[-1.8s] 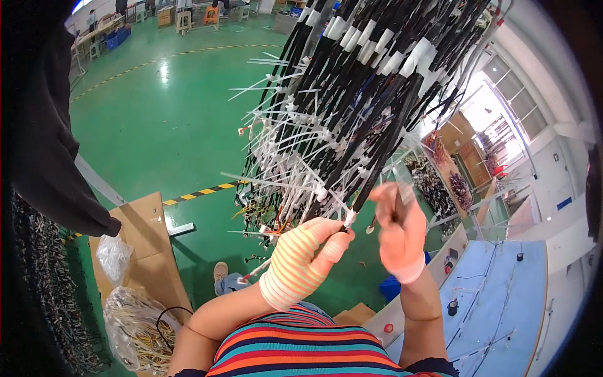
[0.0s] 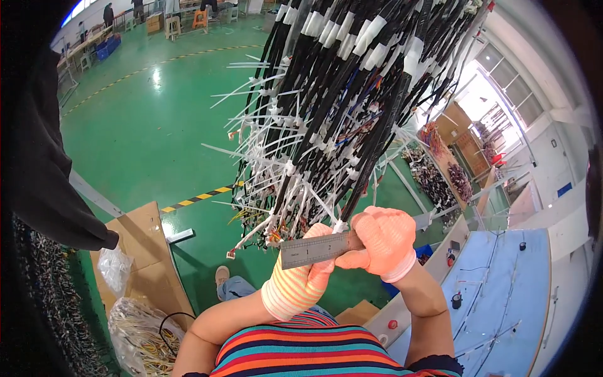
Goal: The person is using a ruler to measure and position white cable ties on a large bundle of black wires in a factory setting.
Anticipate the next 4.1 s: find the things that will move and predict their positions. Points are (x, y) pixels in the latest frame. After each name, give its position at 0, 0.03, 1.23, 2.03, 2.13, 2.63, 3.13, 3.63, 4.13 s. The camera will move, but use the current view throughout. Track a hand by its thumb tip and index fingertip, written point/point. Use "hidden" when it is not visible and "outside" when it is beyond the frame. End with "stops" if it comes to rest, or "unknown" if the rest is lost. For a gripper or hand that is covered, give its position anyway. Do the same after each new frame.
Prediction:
steel ruler: (345, 243) (346, 244) (441, 210) (296, 234) (296, 235) (276, 236) (277, 239) (280, 247) (284, 232)
black wire harness with white ties: (367, 172) (366, 172) (380, 145) hidden hidden hidden hidden hidden hidden
black wire harness with white ties: hidden hidden (332, 138) (332, 160) (331, 158) (324, 163) (316, 161) (316, 158) (335, 175)
left hand: (334, 254)/(338, 250) (335, 254)/(338, 251) (306, 195)/(299, 180) (278, 241)/(285, 225) (277, 241)/(285, 227) (268, 237)/(269, 242) (260, 255)/(275, 249) (272, 229)/(279, 235) (277, 238)/(271, 222)
right hand: (330, 264)/(357, 225) (330, 263)/(357, 224) (398, 210)/(401, 196) (280, 242)/(319, 218) (271, 245)/(321, 216) (251, 260)/(301, 226) (255, 254)/(294, 213) (256, 262)/(298, 227) (260, 240)/(300, 223)

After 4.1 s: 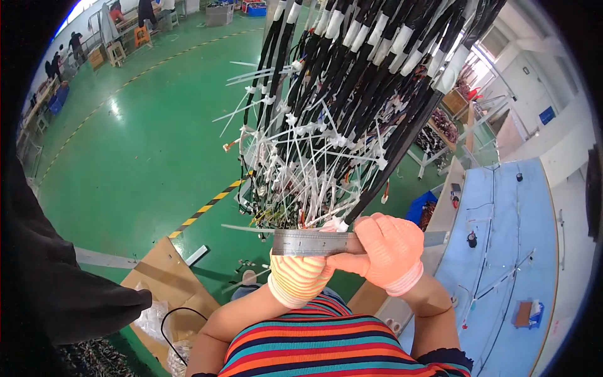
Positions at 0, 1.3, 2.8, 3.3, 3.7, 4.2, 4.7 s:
steel ruler: (349, 243) (352, 243) (355, 189) (380, 241) (331, 240) (330, 232) (322, 240)
black wire harness with white ties: (381, 179) (383, 172) (399, 141) (399, 141) hidden hidden hidden
black wire harness with white ties: hidden hidden (358, 125) (351, 170) (340, 174) (338, 168) (336, 171)
left hand: (336, 247)/(328, 236) (336, 234)/(345, 242) (346, 179)/(336, 159) (319, 226)/(325, 218) (315, 239)/(305, 222) (318, 243)/(309, 222) (299, 231)/(310, 220)
right hand: (328, 258)/(361, 231) (335, 266)/(359, 224) (360, 202)/(367, 156) (369, 249)/(379, 216) (319, 259)/(343, 229) (309, 248)/(343, 218) (307, 259)/(330, 222)

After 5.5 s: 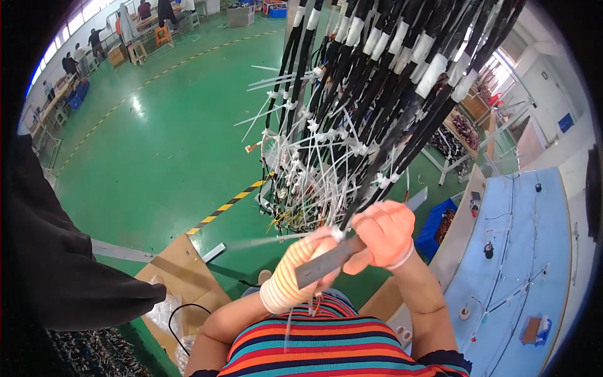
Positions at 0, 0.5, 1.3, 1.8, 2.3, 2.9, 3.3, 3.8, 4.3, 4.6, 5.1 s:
steel ruler: (351, 246) (352, 235) (362, 295) (374, 200) (347, 242) (349, 239) (347, 246) (422, 226) (428, 276) (344, 278) (309, 247)
black wire harness with white ties: (367, 181) (383, 181) (395, 168) hidden hidden hidden hidden hidden hidden hidden hidden
black wire harness with white ties: hidden hidden (380, 138) (373, 148) (372, 175) (365, 170) (375, 173) (432, 170) (447, 172) stops
black wire harness with white ties: hidden hidden hidden hidden hidden hidden hidden hidden (369, 144) (366, 170) (339, 189)
left hand: (344, 265)/(352, 253) (338, 246)/(343, 220) (350, 187)/(351, 171) (342, 197)/(334, 178) (328, 238)/(330, 229) (333, 255)/(337, 237) (336, 233)/(334, 239) (367, 240)/(382, 240) (355, 184)/(350, 163) (328, 215)/(326, 202) (285, 252)/(287, 224)
right hand: (337, 268)/(359, 223) (332, 247)/(369, 225) (356, 272)/(365, 249) (373, 214)/(397, 162) (326, 255)/(354, 222) (324, 261)/(356, 214) (321, 266)/(354, 228) (378, 222)/(376, 219) (387, 258)/(410, 235) (324, 300)/(334, 243) (295, 262)/(317, 224)

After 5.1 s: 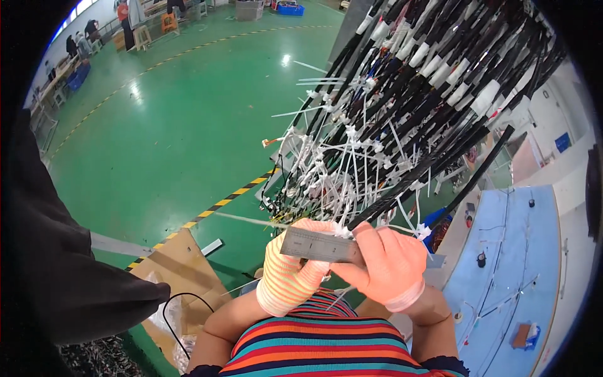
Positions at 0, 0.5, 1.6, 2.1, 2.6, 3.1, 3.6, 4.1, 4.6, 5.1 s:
steel ruler: (351, 252) (353, 246) (374, 320) (374, 312) (361, 313) stops
black wire harness with white ties: (386, 198) (388, 190) (374, 241) (365, 239) (372, 247) (374, 249) (377, 244) (382, 247) (384, 248) (386, 250)
left hand: (337, 258)/(328, 229) (335, 252)/(335, 230) (321, 300)/(334, 291) (333, 322)/(336, 300) (340, 328)/(342, 306) (337, 328)/(340, 309) (335, 325)/(342, 311) (337, 333)/(346, 313) unknown
right hand: (334, 267)/(361, 230) (330, 257)/(368, 222) (380, 323)/(355, 320) (362, 331)/(355, 329) (353, 330)/(349, 327) (351, 332)/(346, 322) (355, 331)/(347, 321) (350, 334)/(348, 325) (345, 341)/(345, 334) (348, 339)/(351, 327)

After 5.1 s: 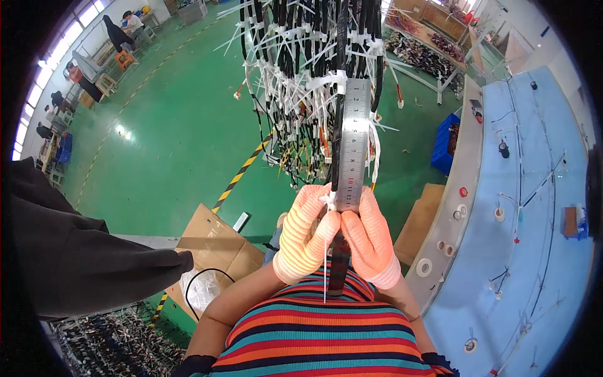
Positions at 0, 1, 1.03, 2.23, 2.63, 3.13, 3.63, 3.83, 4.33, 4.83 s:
steel ruler: (351, 183) (347, 177) (347, 177) (340, 180) (340, 180) (342, 180) (342, 182) (344, 181) (356, 150) (369, 112)
black wire harness with white ties: (340, 99) (335, 99) (335, 99) (327, 104) (327, 103) (331, 104) (332, 105) (333, 104) (334, 81) (350, 67)
left hand: (336, 221)/(336, 190) (332, 211)/(332, 189) (331, 211)/(332, 189) (323, 206)/(329, 197) (324, 204)/(331, 197) (327, 206)/(333, 195) (327, 207)/(332, 194) (330, 207)/(334, 194) (318, 155)/(340, 147) (344, 132)/(360, 152)
right hand: (347, 218)/(345, 201) (342, 208)/(342, 200) (342, 207)/(342, 199) (334, 211)/(334, 198) (334, 211)/(333, 198) (336, 211)/(336, 195) (336, 212)/(337, 197) (337, 210)/(337, 197) (371, 169)/(370, 143) (354, 132)/(388, 106)

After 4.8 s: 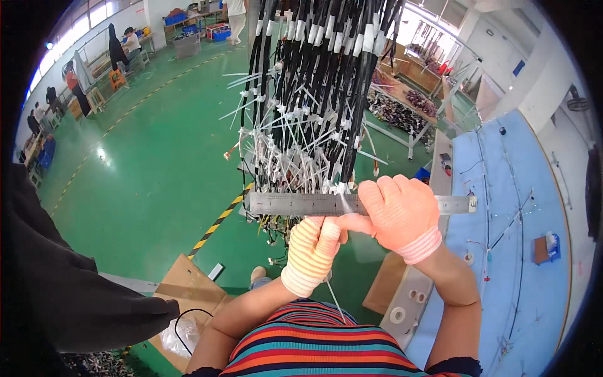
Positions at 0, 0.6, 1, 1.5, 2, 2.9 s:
steel ruler: (358, 205) (355, 208) (346, 210) (385, 256) (365, 142) (299, 211)
black wire harness with white ties: (347, 166) (358, 160) (357, 158) (384, 146) (380, 116) hidden
black wire harness with white ties: hidden hidden hidden hidden (328, 130) (327, 147)
left hand: (338, 221)/(347, 234) (341, 223)/(348, 237) (341, 225)/(354, 207) (360, 215)/(365, 199) (321, 172)/(322, 162) (296, 217)/(300, 199)
right hand: (345, 220)/(374, 200) (346, 225)/(378, 200) (339, 226)/(367, 194) (372, 259)/(393, 239) (350, 169)/(360, 149) (295, 221)/(328, 194)

